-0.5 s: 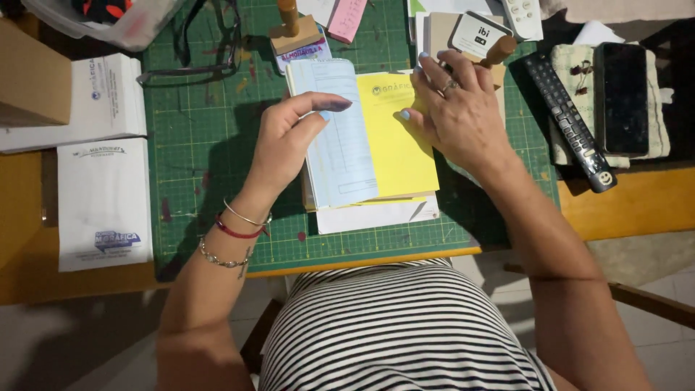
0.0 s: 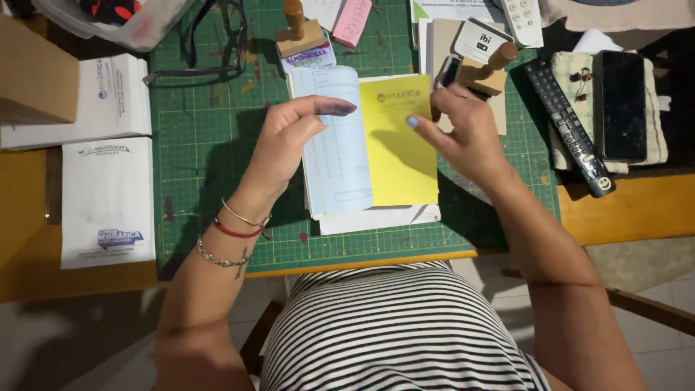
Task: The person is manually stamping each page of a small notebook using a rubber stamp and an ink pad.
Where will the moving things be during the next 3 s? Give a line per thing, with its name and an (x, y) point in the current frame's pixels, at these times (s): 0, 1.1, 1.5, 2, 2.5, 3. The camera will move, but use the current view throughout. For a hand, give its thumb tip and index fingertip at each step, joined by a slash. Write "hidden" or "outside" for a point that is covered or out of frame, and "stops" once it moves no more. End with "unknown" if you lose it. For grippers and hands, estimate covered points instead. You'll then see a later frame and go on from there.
wooden-handled rubber stamp: (485, 71) (483, 69) (471, 70) (471, 67) (400, 90) (393, 98)
left hand: (323, 126)/(351, 103) (342, 122)/(361, 102) (341, 126)/(363, 113) (338, 126)/(363, 112) (341, 127)/(361, 102) (345, 124)/(363, 102)
right hand: (408, 123)/(428, 121) (494, 60)/(507, 37) (477, 58)/(492, 49) (474, 53)/(493, 41) (401, 82)/(413, 67) (402, 87)/(405, 77)

